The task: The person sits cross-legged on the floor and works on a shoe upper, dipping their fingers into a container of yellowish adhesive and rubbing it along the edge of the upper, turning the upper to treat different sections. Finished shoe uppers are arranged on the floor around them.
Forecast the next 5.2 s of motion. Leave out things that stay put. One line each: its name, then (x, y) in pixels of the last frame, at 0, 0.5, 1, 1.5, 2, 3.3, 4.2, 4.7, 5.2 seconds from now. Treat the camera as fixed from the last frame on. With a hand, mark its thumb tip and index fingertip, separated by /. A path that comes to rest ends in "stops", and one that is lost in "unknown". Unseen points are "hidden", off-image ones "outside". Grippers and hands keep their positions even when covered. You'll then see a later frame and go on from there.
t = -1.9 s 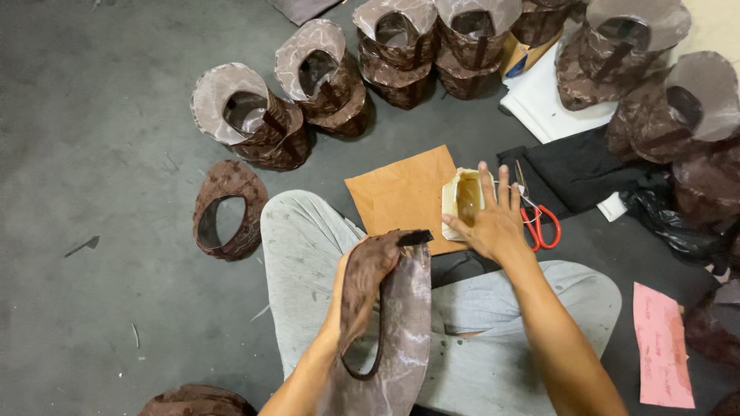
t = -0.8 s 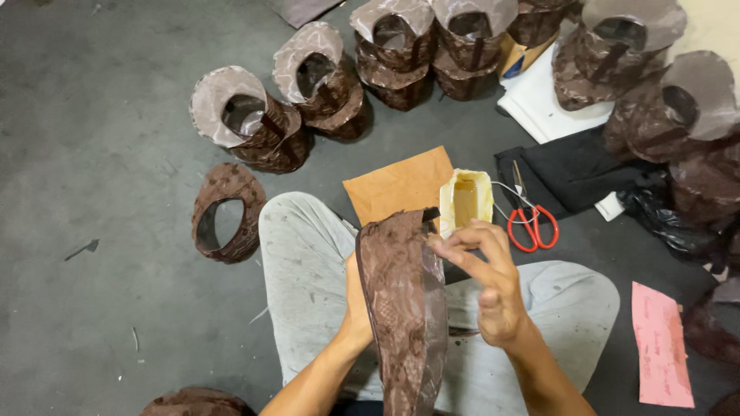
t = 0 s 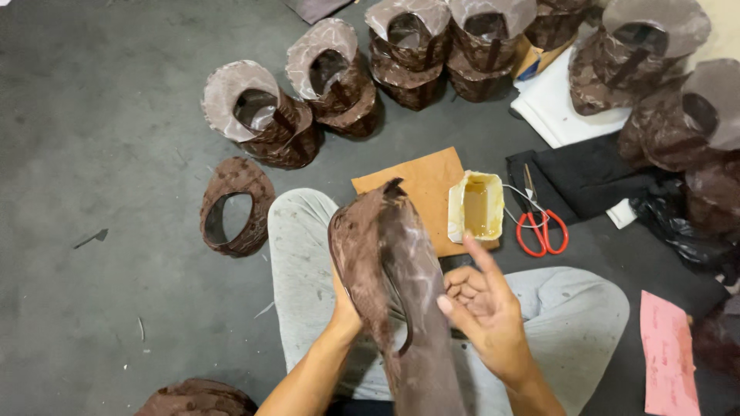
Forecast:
brown patterned shoe upper: (395, 295) (387, 293) (393, 299) (384, 297) (397, 302) (368, 288) (387, 313) (375, 311) (363, 306)
left hand: (392, 244)/(383, 216) (405, 275)/(414, 275) (419, 277)/(429, 264) (415, 272)/(425, 259) (427, 274)/(437, 260) (408, 294)/(413, 280) (420, 317)/(443, 295) (412, 310)/(436, 290) (398, 294)/(414, 282)
right hand: (442, 298)/(464, 233) (452, 209)/(469, 196) (528, 287)/(455, 251) (542, 317)/(457, 264) (517, 307)/(453, 248) (472, 223)/(477, 204) (548, 245)/(446, 264) (573, 264)/(467, 266) (548, 278)/(459, 257)

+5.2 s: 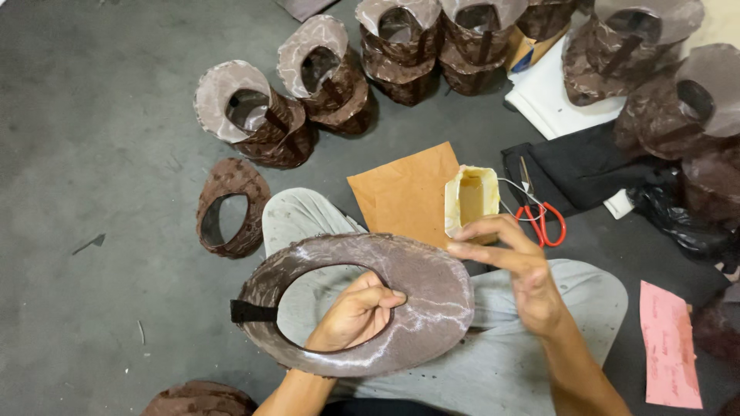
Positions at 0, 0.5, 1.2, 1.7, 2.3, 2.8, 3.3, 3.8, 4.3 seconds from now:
brown patterned shoe upper: (361, 304) (345, 296) (340, 296) (343, 296) (342, 305) (339, 304) (368, 296) (379, 300) (365, 296)
left hand: (396, 291)/(411, 278) (378, 283)/(395, 262) (387, 273)/(400, 256) (392, 273)/(409, 256) (386, 266)/(400, 247) (366, 252)/(385, 245) (388, 274)/(387, 283) (405, 277)/(411, 277) (391, 258)/(393, 271)
right hand: (542, 271)/(455, 252) (500, 280)/(449, 252) (470, 217)/(478, 231) (554, 272)/(452, 261) (512, 306)/(453, 252) (489, 299)/(449, 260) (453, 214)/(477, 214) (534, 274)/(446, 249) (504, 294)/(440, 266)

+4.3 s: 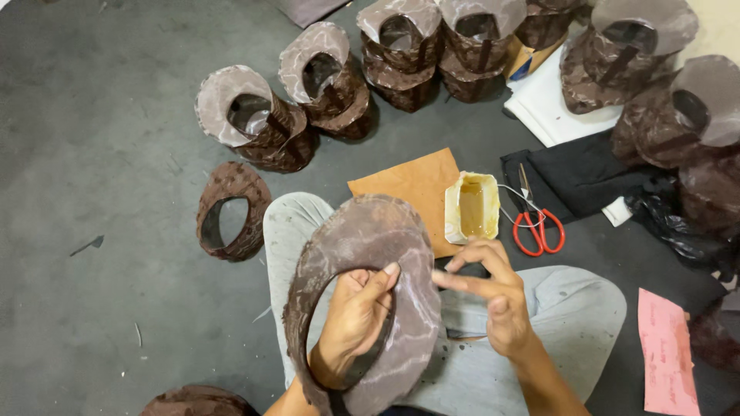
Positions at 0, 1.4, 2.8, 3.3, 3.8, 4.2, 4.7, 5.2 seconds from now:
brown patterned shoe upper: (364, 300) (372, 291) (387, 279) (388, 275) (370, 248) (382, 258) (380, 252) (377, 251)
left hand: (391, 263)/(393, 276) (415, 278)/(395, 299) (408, 269)/(399, 269) (408, 263)/(396, 269) (400, 271)/(386, 229) (392, 266)/(397, 246) (395, 253)/(403, 237) (395, 247)/(401, 239)
right hand: (504, 300)/(440, 272) (522, 317)/(443, 279) (510, 279)/(459, 263) (506, 329)/(444, 278) (463, 222)/(461, 211) (466, 231)/(485, 238) (497, 318)/(432, 282) (480, 348)/(431, 295)

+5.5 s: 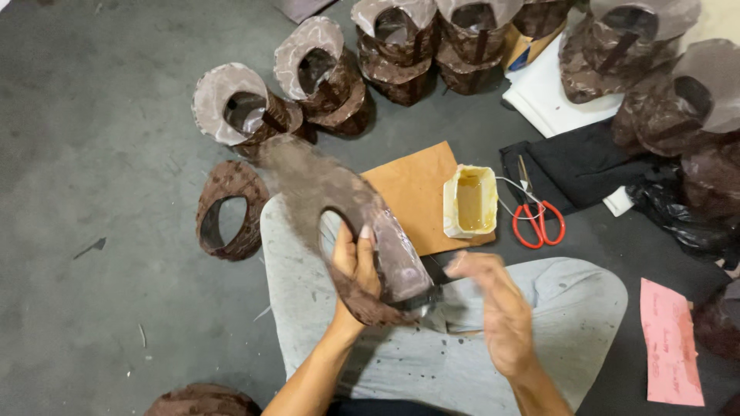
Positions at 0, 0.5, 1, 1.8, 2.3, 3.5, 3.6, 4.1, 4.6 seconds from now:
brown patterned shoe upper: (347, 231) (364, 230) (458, 210) (420, 274) (422, 270) (227, 93) (234, 96) stops
brown patterned shoe upper: (231, 209) (231, 209) (231, 209) (231, 209) (231, 209) (231, 209) (231, 209) (231, 209) (222, 223)
left hand: (367, 228)/(373, 219) (404, 242)/(404, 215) (376, 239)/(391, 238) (380, 234)/(407, 256) (390, 238)/(399, 253) (239, 72)/(238, 86) (243, 73)/(243, 80) (219, 150)/(205, 133) (200, 243)/(195, 234)
right hand: (487, 313)/(456, 263) (424, 312)/(519, 263) (491, 301)/(610, 282) (482, 315)/(563, 255) (494, 315)/(575, 257) (527, 273)/(577, 249) stops

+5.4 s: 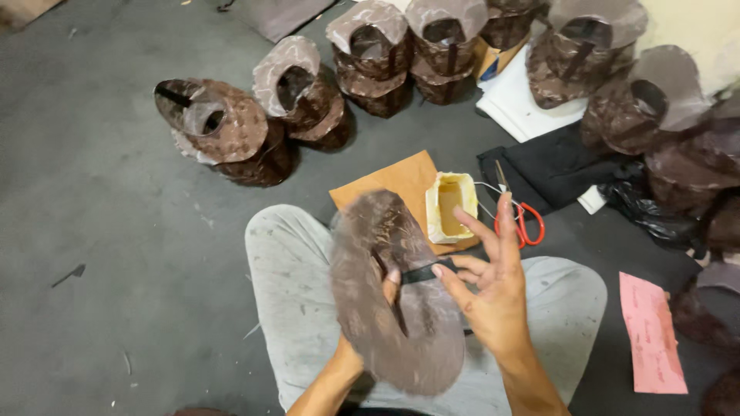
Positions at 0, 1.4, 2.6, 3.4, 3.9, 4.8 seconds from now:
brown patterned shoe upper: (395, 291) (369, 271) (383, 305) (344, 249) (390, 318) (376, 313)
left hand: (394, 270)/(385, 260) (390, 265)/(397, 254) (370, 251)/(373, 248) (367, 260)/(367, 246) (387, 260)/(392, 242) (367, 248)/(377, 228)
right hand: (440, 270)/(512, 194) (492, 295)/(432, 254) (445, 319)/(419, 265) (443, 205)/(454, 204) (477, 285)/(424, 256) (451, 302)/(414, 271)

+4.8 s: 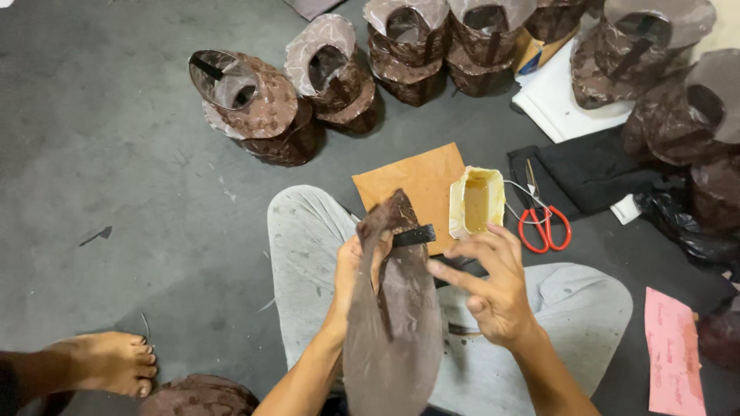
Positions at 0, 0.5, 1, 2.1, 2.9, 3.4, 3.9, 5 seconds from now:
brown patterned shoe upper: (392, 303) (388, 307) (370, 311) (422, 307) (417, 299) (391, 272) (399, 281) (388, 280)
left hand: (387, 237)/(398, 217) (382, 235)/(396, 217) (380, 247)/(387, 230) (402, 254)/(412, 245) (387, 238)/(390, 226) (407, 267)/(413, 273) (419, 269)/(431, 251) (416, 257)/(427, 237)
right hand: (471, 299)/(433, 265) (471, 247)/(448, 223) (464, 202)/(486, 205) (524, 279)/(457, 258) (472, 282)/(465, 228) (450, 214)/(481, 202) (539, 263)/(458, 230) (499, 296)/(452, 242)

